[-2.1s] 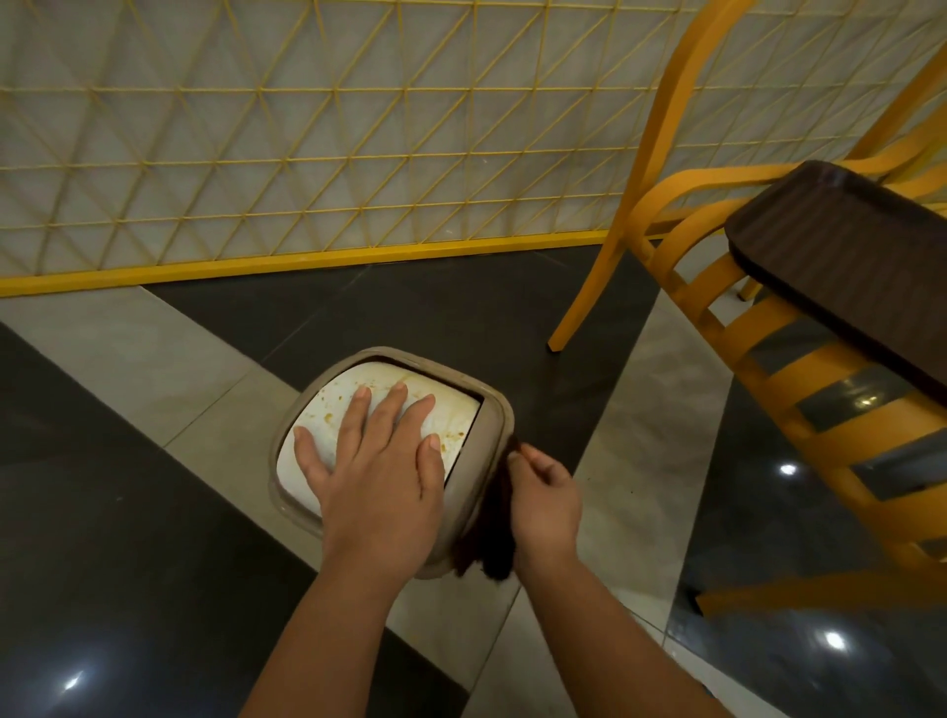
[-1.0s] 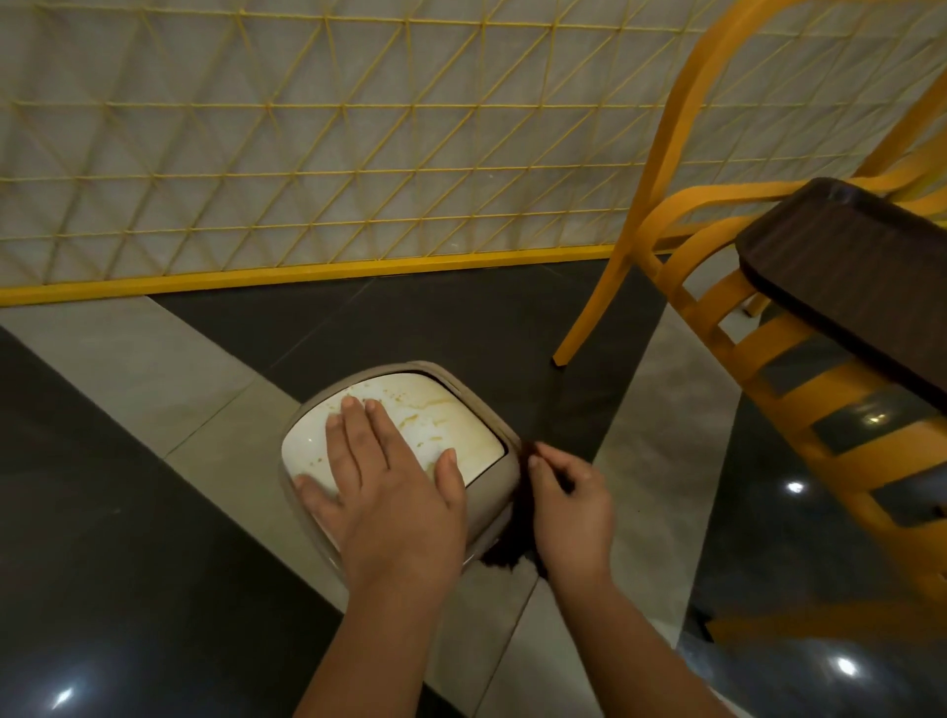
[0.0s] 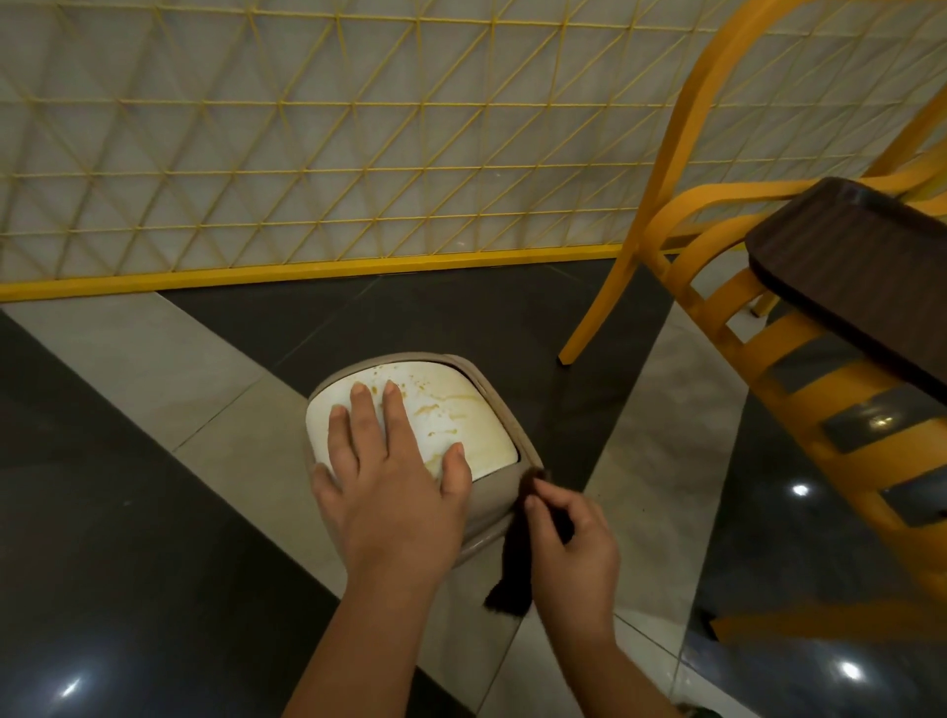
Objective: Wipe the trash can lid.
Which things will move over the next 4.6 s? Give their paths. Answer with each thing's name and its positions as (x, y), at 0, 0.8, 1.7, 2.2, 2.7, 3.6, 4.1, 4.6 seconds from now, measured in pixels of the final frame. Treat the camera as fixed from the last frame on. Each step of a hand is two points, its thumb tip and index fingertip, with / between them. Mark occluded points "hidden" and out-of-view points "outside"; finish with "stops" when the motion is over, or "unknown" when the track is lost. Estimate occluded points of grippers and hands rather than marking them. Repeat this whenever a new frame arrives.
small taupe trash can with white swing lid: (420, 456) (418, 458) (446, 468) (452, 470) (478, 469) (488, 474) stops
dark brown cleaning cloth: (518, 551) (523, 539) (547, 578) (548, 538) (552, 542) (583, 548) (541, 610) (585, 541)
left hand: (453, 439)/(386, 378) (454, 434)/(387, 373) (479, 457)/(406, 378) (481, 455)/(405, 376) (489, 457)/(418, 364) (491, 467)/(417, 377) (482, 462)/(420, 367) (482, 461)/(423, 367)
right hand: (527, 498)/(526, 478) (542, 473)/(545, 469) (566, 507)/(560, 499) (551, 476)/(547, 463) (564, 482)/(564, 472) (574, 515)/(565, 496) (531, 566)/(522, 548) (585, 501)/(574, 485)

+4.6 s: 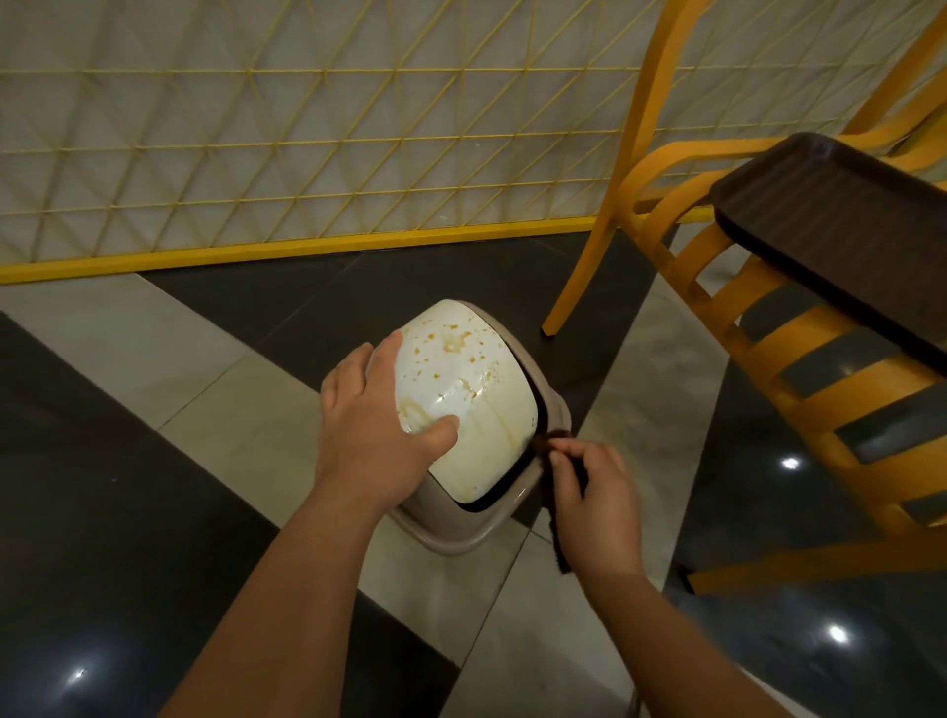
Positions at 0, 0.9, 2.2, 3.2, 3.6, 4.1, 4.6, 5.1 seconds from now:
small taupe trash can with white swing lid: (463, 422) (460, 419) (462, 434) (438, 443) (436, 448) stops
dark brown cleaning cloth: (556, 491) (574, 493) (480, 533) (490, 425) (503, 480) (507, 469) (499, 458) (490, 447)
left hand: (453, 416)/(393, 325) (446, 396)/(389, 294) (441, 377)/(413, 319) (422, 358)/(419, 333) (424, 363)/(422, 336) (420, 362)/(430, 341) (412, 359)/(428, 339) (412, 359)/(426, 338)
right hand: (556, 453)/(546, 440) (596, 439)/(594, 418) (484, 536)/(471, 513) (500, 445)/(491, 418) (502, 512)/(481, 490) (509, 508)/(484, 491) (498, 505)/(463, 484) (488, 498)/(459, 483)

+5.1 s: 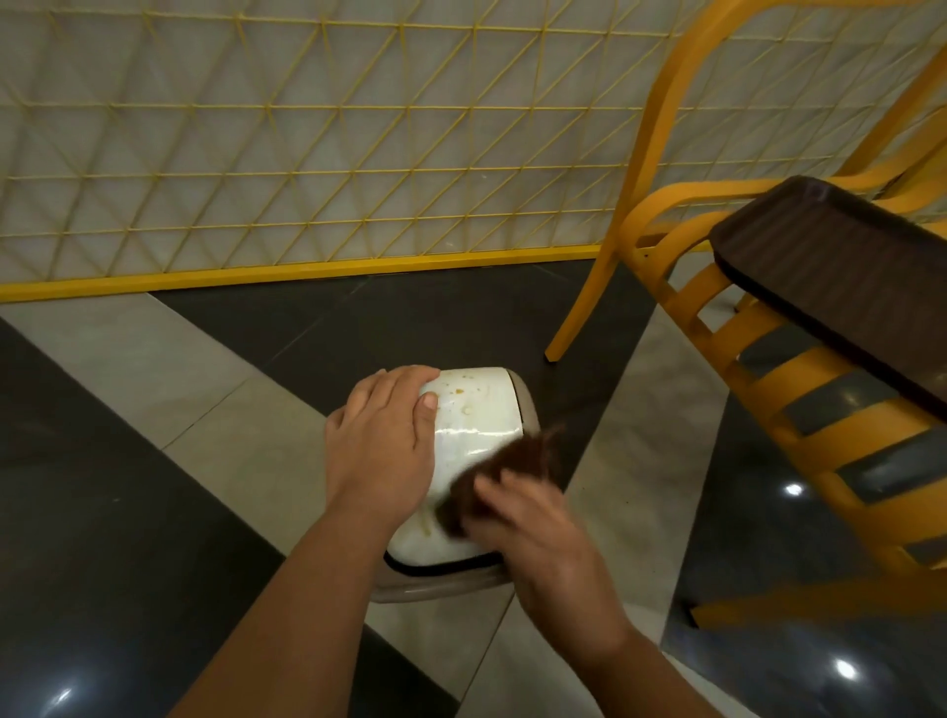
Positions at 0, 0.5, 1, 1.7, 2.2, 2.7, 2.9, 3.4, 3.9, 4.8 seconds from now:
small taupe trash can with white swing lid: (438, 483) (445, 486) (448, 497) (431, 513) (406, 501) (407, 501) (402, 503) (376, 510) stops
dark brown cleaning cloth: (496, 480) (501, 393) (500, 382) (494, 455) (528, 519) (510, 509) (469, 467) (462, 548) (465, 551) (472, 550)
left hand: (421, 393)/(435, 371) (425, 394)/(436, 372) (433, 405)/(450, 381) (426, 416)/(408, 375) (413, 401)/(385, 350) (419, 413)/(409, 354) (420, 416)/(421, 359) (402, 440)/(376, 387) (401, 437)/(382, 390) (404, 436)/(385, 386)
right hand: (493, 531)/(464, 516) (513, 414)/(493, 380) (518, 403)/(492, 379) (503, 491)/(477, 463) (527, 518)/(520, 487) (522, 495)/(506, 467) (500, 477)/(475, 447) (470, 553)/(459, 503) (472, 555)/(458, 510) (477, 551)/(479, 508)

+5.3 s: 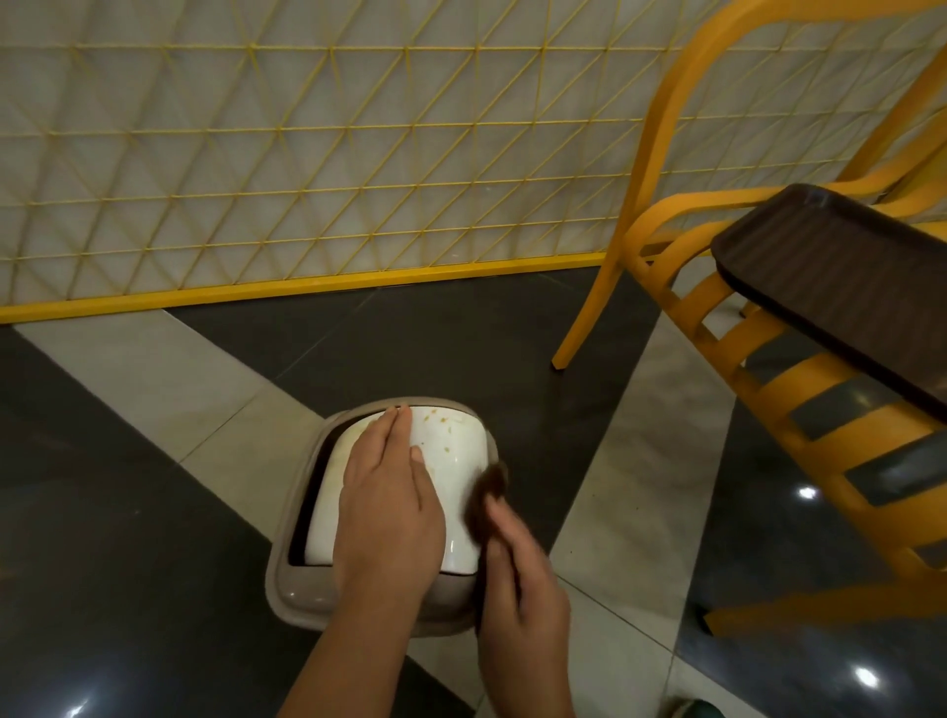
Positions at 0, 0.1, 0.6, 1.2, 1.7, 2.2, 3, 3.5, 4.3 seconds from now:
small taupe trash can with white swing lid: (386, 515) (388, 517) (388, 518) (393, 515) (408, 515) (403, 513) (404, 507) (406, 506) (385, 486)
dark brown cleaning cloth: (484, 515) (474, 563) (467, 555) (470, 576) (496, 428) (442, 501) (450, 514) (442, 476) (425, 459)
left hand: (415, 445)/(398, 399) (418, 448)/(401, 399) (419, 451)/(404, 400) (425, 455)/(409, 402) (399, 468)/(377, 423) (476, 551)/(360, 442) (468, 550)/(362, 432) (478, 551)/(362, 432) (438, 530)/(304, 429)
right hand: (489, 536)/(479, 492) (476, 595)/(464, 539) (459, 593)/(453, 536) (465, 594)/(457, 536) (506, 449)/(491, 415) (450, 543)/(422, 505) (452, 568)/(427, 517) (449, 516)/(421, 477) (436, 477)/(409, 451)

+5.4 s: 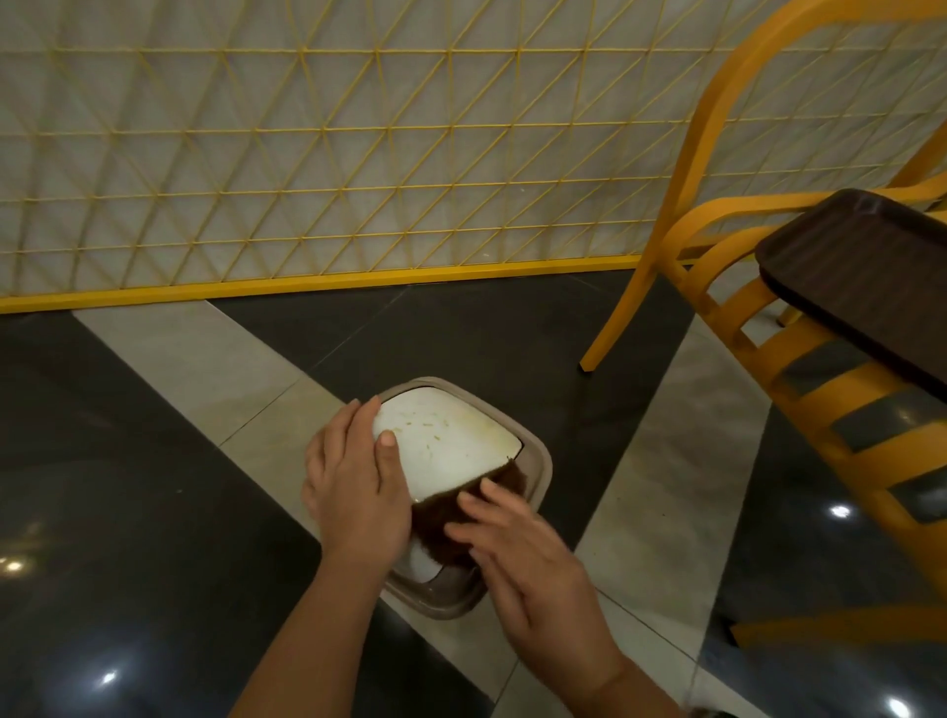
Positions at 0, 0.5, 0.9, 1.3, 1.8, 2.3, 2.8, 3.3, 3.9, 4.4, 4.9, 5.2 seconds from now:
small taupe trash can with white swing lid: (435, 493) (430, 491) (428, 490) (435, 495) (450, 493) (458, 491) (480, 502) (488, 503) (486, 503) (490, 503) (492, 504) (481, 524)
dark brown cleaning cloth: (459, 517) (486, 471) (463, 472) (501, 527) (515, 514) (528, 516) (543, 538) (608, 468) (534, 540) (517, 549) (588, 519) (554, 593)
left hand: (388, 431)/(378, 394) (379, 423)/(379, 388) (379, 422)/(377, 387) (381, 426)/(346, 405) (401, 445)/(367, 403) (406, 441)/(378, 398) (433, 443)/(416, 395) (439, 447)/(418, 397) (438, 446)/(419, 396) (438, 445)/(422, 398) (445, 449)/(429, 395) (431, 449)/(406, 419)
right hand: (474, 551)/(442, 523) (502, 469)/(476, 446) (479, 477)/(453, 455) (503, 525)/(488, 492) (527, 492)/(511, 463) (538, 488)/(520, 465) (549, 526)/(529, 499) (617, 469)/(632, 431) (525, 579)/(522, 506) (526, 586)/(510, 537) (582, 540)/(581, 504) (566, 620)/(544, 582)

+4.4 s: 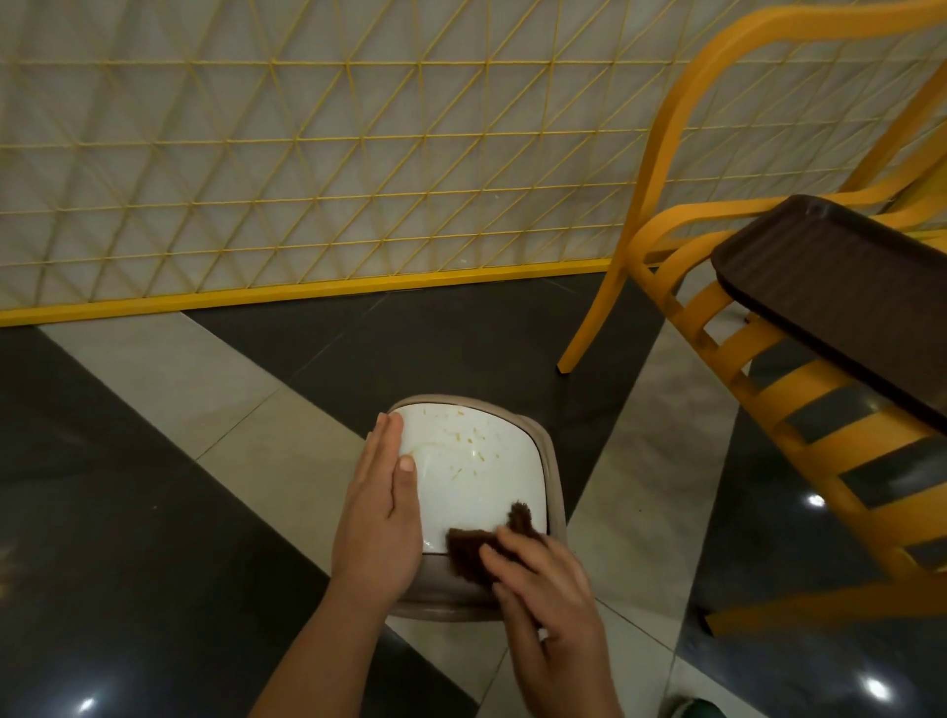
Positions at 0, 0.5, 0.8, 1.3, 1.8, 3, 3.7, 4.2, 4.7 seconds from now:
small taupe trash can with white swing lid: (463, 506) (465, 507) (456, 527) (457, 529) (458, 531) (460, 527) (464, 541) stops
dark brown cleaning cloth: (490, 549) (562, 518) (528, 591) (498, 511) (470, 538) (511, 575) (501, 496) (482, 505) (503, 487)
left hand: (411, 451)/(396, 406) (418, 455)/(403, 402) (404, 455)/(381, 426) (402, 458)/(385, 424) (404, 460)/(387, 428) (408, 454)/(391, 425) (394, 459)/(407, 438) stops
right hand: (500, 585)/(482, 538) (556, 538)/(554, 503) (540, 616)/(519, 581) (486, 543)/(484, 500) (478, 554)/(463, 529) (515, 588)/(501, 565) (507, 534)/(493, 490) (502, 528)/(475, 494) (513, 515)/(494, 485)

